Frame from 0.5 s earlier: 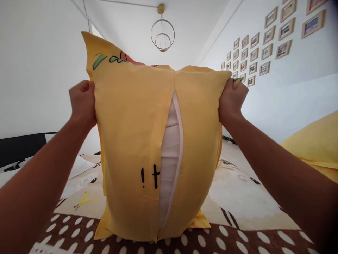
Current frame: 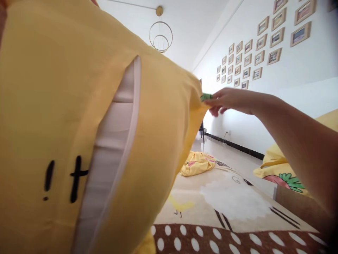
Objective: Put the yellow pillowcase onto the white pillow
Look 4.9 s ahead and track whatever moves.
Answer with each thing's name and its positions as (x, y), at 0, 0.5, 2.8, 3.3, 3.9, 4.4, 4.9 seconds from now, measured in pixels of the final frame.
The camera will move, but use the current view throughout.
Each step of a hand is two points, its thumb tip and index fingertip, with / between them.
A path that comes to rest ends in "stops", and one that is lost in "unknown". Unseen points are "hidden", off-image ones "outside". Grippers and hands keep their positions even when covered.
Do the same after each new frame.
yellow printed pillowcase: (92, 134) (123, 156) (152, 207) (148, 212) (142, 219) (136, 193) (139, 195)
white pillow: (108, 155) (138, 188) (150, 181) (147, 188) (143, 199) (140, 204) (137, 209)
right hand: (200, 103)/(207, 108) (177, 90)/(179, 75) (195, 187)/(195, 187) unknown

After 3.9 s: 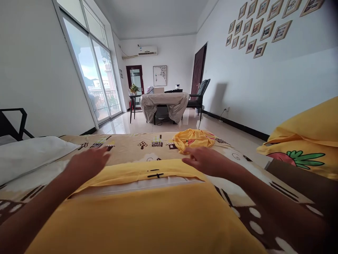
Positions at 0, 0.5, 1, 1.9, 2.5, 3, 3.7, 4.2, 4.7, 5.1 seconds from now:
yellow printed pillowcase: (140, 208) (133, 178) (136, 179) (132, 177) (131, 176) (131, 177) (131, 176) (129, 177) (134, 177) (134, 176)
white pillow: (140, 186) (137, 191) (134, 195) (127, 193) (130, 191) (134, 194) (168, 192) (171, 192) (184, 191) (134, 194)
left hand: (107, 152)/(105, 157) (179, 159)/(181, 161) (190, 179)/(189, 184) (189, 182)/(192, 170) (179, 175)/(183, 176) (178, 178)/(184, 174) (174, 165)/(180, 165) (171, 162)/(178, 164) (185, 167)/(186, 167) (192, 182)/(192, 186)
right hand: (184, 158)/(184, 156) (173, 172)/(169, 172) (191, 173)/(182, 167) (195, 169)/(187, 164) (183, 167)/(180, 165) (194, 162)/(190, 164) (186, 165)/(183, 161) (190, 166)/(182, 157) (192, 162)/(189, 161) (191, 164)/(186, 157)

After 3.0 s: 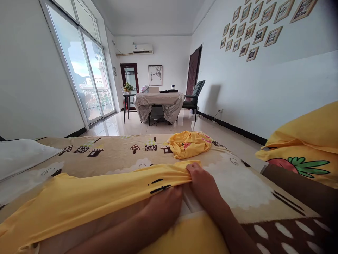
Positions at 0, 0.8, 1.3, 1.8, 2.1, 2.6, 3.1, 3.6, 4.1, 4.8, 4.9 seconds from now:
white pillow: (119, 217) (162, 211) (165, 212) (181, 210) (118, 219) (114, 216) (113, 216) (112, 216) (113, 215) (119, 211) (118, 211)
left hand: (173, 197)/(181, 190) (168, 179)/(176, 179) (165, 175)/(174, 177) (182, 185)/(183, 183) (192, 205)/(192, 209) (190, 203)/(189, 196) (186, 198)/(183, 199) (185, 201)/(187, 202) unknown
right hand: (193, 174)/(187, 176) (183, 177)/(180, 171) (187, 179)/(178, 167) (190, 174)/(186, 172) (189, 176)/(182, 167) (188, 175)/(181, 167) (194, 173)/(187, 168) (190, 174)/(185, 167) (191, 178)/(183, 167) (193, 175)/(187, 167) (193, 174)/(187, 166)

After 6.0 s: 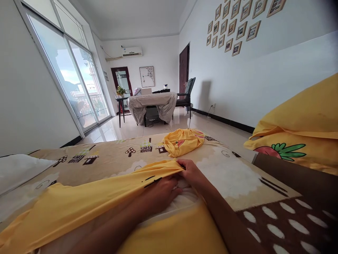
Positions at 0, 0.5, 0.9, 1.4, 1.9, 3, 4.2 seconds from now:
white pillow: (172, 206) (169, 205) (168, 206) (180, 208) (178, 209) (177, 206) (168, 209)
left hand: (182, 190)/(183, 188) (172, 185)/(179, 182) (174, 185)/(181, 186) (176, 195)/(179, 202) (177, 194)/(181, 197) (174, 194)/(188, 181) (175, 184)/(184, 188)
right hand: (176, 173)/(170, 170) (176, 171)/(170, 168) (179, 172)/(171, 167) (179, 171)/(172, 168) (182, 173)/(173, 170) (185, 174)/(177, 163) (178, 170)/(174, 165)

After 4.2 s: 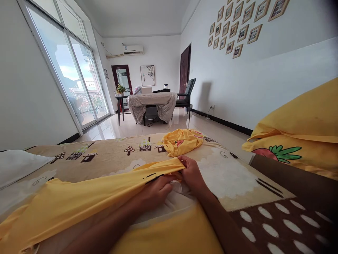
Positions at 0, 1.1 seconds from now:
white pillow: (166, 207) (173, 205)
left hand: (175, 183)/(183, 187) (176, 184)/(183, 171)

